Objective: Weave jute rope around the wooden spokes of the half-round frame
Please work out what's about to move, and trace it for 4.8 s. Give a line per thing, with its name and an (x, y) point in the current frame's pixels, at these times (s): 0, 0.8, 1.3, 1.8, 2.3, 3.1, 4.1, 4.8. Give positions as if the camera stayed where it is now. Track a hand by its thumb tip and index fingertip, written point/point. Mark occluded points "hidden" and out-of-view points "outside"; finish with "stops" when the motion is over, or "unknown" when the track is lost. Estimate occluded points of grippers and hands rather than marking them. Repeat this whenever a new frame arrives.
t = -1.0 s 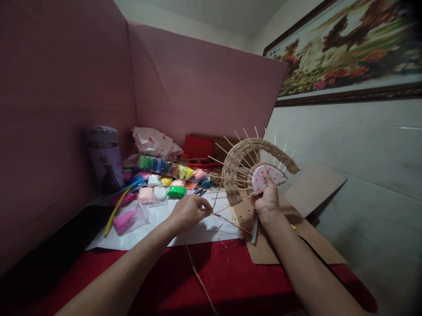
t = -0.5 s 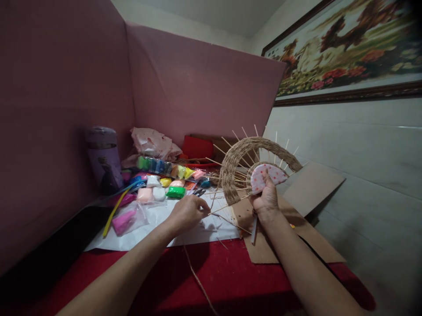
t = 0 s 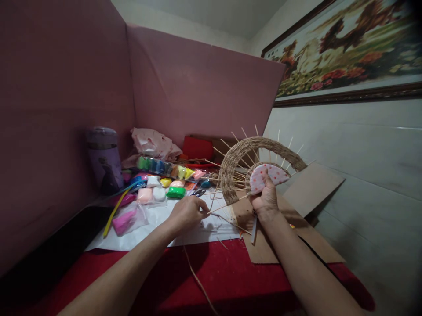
half-round woven frame with wooden spokes: (258, 166) (260, 166) (263, 166) (261, 168) (259, 169) (253, 165) (245, 169) (221, 185)
jute rope: (189, 259) (191, 259) (192, 259) (191, 259) (191, 261) (192, 251) (188, 252) (193, 254)
left hand: (209, 213)/(209, 214) (204, 211)/(207, 214) (201, 204)/(202, 209) (213, 208)/(212, 211) (211, 210)/(213, 211) (204, 189)/(204, 190) (207, 195)/(210, 198) (199, 198)/(200, 199)

